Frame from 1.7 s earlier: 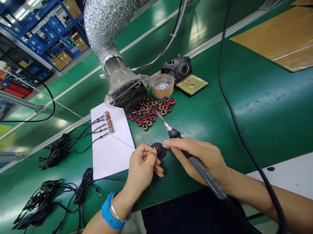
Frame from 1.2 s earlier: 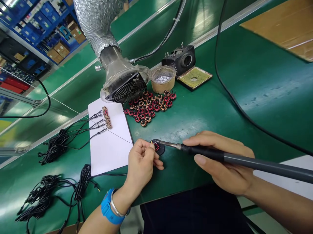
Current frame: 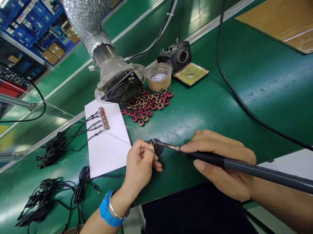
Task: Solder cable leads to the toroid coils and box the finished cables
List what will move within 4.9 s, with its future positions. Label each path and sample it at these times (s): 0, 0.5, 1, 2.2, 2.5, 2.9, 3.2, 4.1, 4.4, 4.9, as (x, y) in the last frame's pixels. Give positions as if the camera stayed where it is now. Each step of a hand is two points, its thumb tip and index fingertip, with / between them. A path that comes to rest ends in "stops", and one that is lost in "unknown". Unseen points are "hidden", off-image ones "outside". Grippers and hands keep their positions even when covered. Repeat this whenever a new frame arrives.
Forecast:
soldering iron: (225, 162) (228, 159) (202, 90) (173, 140) (173, 139) (172, 140) (173, 137) (174, 146) stops
red toroid coil: (155, 146) (153, 147) (153, 147) (161, 148) (160, 147) (159, 148) (161, 148) hidden hidden hidden
bundled black cable: (82, 182) (78, 185) (75, 189) (67, 191) (67, 192) (67, 190) (68, 189) (72, 187) stops
thin solder wire: (96, 127) (93, 127) (90, 122) (82, 117) (79, 111) (80, 107) (80, 108) (86, 101) (88, 101) (88, 97)
left hand: (154, 144)/(151, 151) (155, 144)/(151, 152) (154, 152)/(150, 157) (150, 154)/(150, 156) (149, 153)/(152, 153) (151, 158)/(154, 156) (148, 154)/(151, 150) (151, 158)/(156, 156) (152, 160)/(156, 157) (150, 161)/(155, 160)
right hand: (197, 157)/(182, 151) (197, 153)/(184, 147) (188, 85)/(175, 73) (164, 150)/(150, 135) (164, 154)/(150, 139) (164, 155)/(149, 141) (164, 155)/(151, 140) (160, 149)/(149, 147) (162, 151)/(149, 150) (161, 152)/(148, 148)

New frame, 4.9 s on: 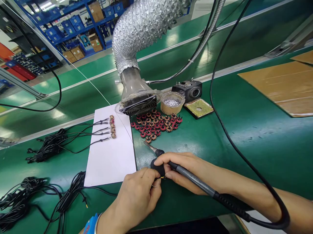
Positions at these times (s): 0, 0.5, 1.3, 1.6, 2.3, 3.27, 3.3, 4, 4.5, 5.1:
soldering iron: (182, 171) (184, 173) (187, 169) (187, 170) (186, 167) (186, 168) (186, 167) (186, 169) (185, 167) (187, 165)
red toroid coil: hidden hidden (173, 176) (173, 178) (175, 171) (179, 171) (179, 171) (173, 169) (169, 173) (170, 170)
thin solder wire: (110, 104) (105, 113) (103, 116) (102, 115) (103, 115) (104, 117) (104, 117) (102, 118) (101, 121) (99, 121)
left hand: (155, 180)/(159, 180) (159, 181)/(162, 180) (159, 179)/(161, 181) (159, 181)/(161, 184) (161, 181)/(162, 183) (161, 179)/(162, 182) (160, 179)/(162, 182) (160, 177)/(160, 181) (158, 175)/(158, 180) (157, 174)/(157, 181)
right hand: (168, 173)/(157, 167) (171, 176)/(158, 169) (180, 182)/(160, 167) (181, 186)/(160, 169) (172, 178)/(160, 167) (170, 177)/(157, 164) (171, 178)/(158, 165) (168, 176)/(159, 165) (174, 180)/(159, 162) (172, 176)/(160, 160)

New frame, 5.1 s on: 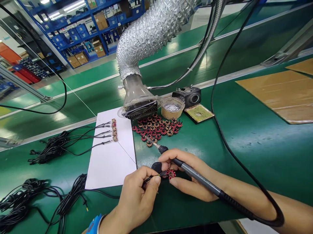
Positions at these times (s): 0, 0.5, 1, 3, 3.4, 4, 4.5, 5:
soldering iron: (187, 169) (191, 172) (192, 181) (181, 164) (175, 152) (114, 142) (117, 140) (145, 153)
red toroid coil: (171, 174) (175, 171) hidden hidden hidden (111, 126) (114, 125) (115, 128)
bundled black cable: (73, 192) (74, 193) (73, 193) (75, 198) (63, 193) (40, 145) (54, 147) (48, 145)
thin solder wire: (103, 124) (104, 120) (102, 128) (40, 153) (36, 151) (31, 114) (41, 119) (59, 120)
left hand: (158, 177)/(158, 184) (159, 179)/(162, 182) (160, 175)/(158, 185) (63, 203)/(67, 200) (57, 206)/(60, 195) (35, 149)/(34, 143) (48, 154)/(47, 146) (57, 171)/(64, 158)
right hand: (173, 180)/(161, 163) (171, 174)/(164, 168) (171, 176)/(164, 176) (170, 172)/(164, 166) (164, 158)/(159, 157) (110, 140)/(103, 141) (114, 141)/(105, 139) (127, 143)/(122, 139)

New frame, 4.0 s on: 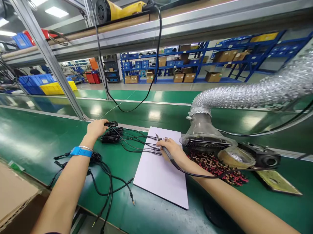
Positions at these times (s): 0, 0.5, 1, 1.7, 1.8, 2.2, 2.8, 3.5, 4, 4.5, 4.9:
soldering iron: (168, 153) (169, 153) (225, 179) (262, 187) (260, 189) (248, 225) (248, 223) (247, 226) (250, 225) (257, 212) (260, 229)
bundled black cable: (110, 125) (113, 131) (117, 128) (117, 128) (117, 128) hidden hidden hidden hidden hidden hidden
thin solder wire: (119, 104) (119, 109) (146, 117) (181, 118) (188, 114) (178, 125) (169, 132) (171, 131) (171, 130) (176, 132) (177, 133)
left hand: (108, 126)/(108, 122) (110, 134)/(110, 128) (129, 150)/(135, 144) (233, 207)/(224, 219) (223, 205)/(217, 214) (214, 217)/(212, 201) (212, 219)/(211, 203) (209, 215)/(210, 201) (211, 216)/(211, 203) (210, 209)/(212, 199) (214, 209)/(213, 208)
right hand: (164, 150)/(157, 147) (165, 153)/(158, 147) (204, 161)/(197, 155) (244, 183)/(250, 181) (245, 182)/(250, 180) (235, 217)/(237, 215) (230, 215)/(227, 207) (225, 212)/(227, 209) (225, 215)/(228, 206) (226, 201)/(227, 191) (240, 207)/(227, 203)

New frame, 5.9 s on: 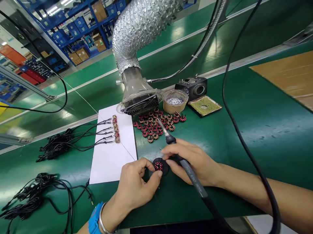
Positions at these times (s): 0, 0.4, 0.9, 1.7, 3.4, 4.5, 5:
soldering iron: (185, 165) (181, 172) (179, 161) (178, 159) (175, 170) hidden hidden
bundled black cable: hidden hidden hidden hidden hidden (37, 204) (16, 216)
thin solder wire: (104, 120) (105, 119) (105, 120) (107, 116) (107, 113) (47, 154) outside
left hand: (157, 171)/(154, 174) (156, 174)/(156, 174) (155, 171)/(156, 174) (158, 169)/(157, 163) (152, 166)/(155, 165) (63, 197)/(62, 195) outside
right hand: (172, 160)/(163, 156) (165, 163)/(159, 164) (170, 160)/(158, 152) (169, 156)/(158, 150) (164, 161)/(156, 161) unknown

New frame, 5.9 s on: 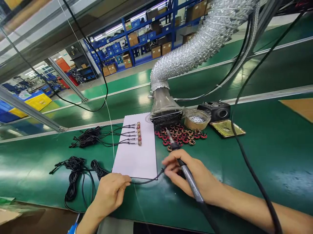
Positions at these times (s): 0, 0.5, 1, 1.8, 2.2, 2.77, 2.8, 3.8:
soldering iron: (186, 172) (207, 171) (199, 167) (197, 174) (199, 170) (197, 176) (197, 176) (192, 172)
bundled black cable: (100, 170) (104, 172) (110, 164) (113, 163) (115, 161) (112, 164) (112, 164) (110, 165)
thin solder wire: (111, 120) (132, 108) (133, 112) (134, 113) (138, 111) (135, 112) (135, 112) (126, 125)
left hand: (124, 181)/(130, 182) (171, 164)/(171, 174) (172, 168)/(171, 171) (170, 162)/(169, 165) (174, 161)/(170, 169) (175, 170)/(169, 177) (176, 170)/(169, 178) (172, 174)/(172, 177)
right hand: (170, 173)/(167, 164) (184, 165)/(183, 158) (181, 164)/(180, 153) (177, 166)/(181, 166) (181, 166)/(181, 160) (180, 170)/(176, 166) stops

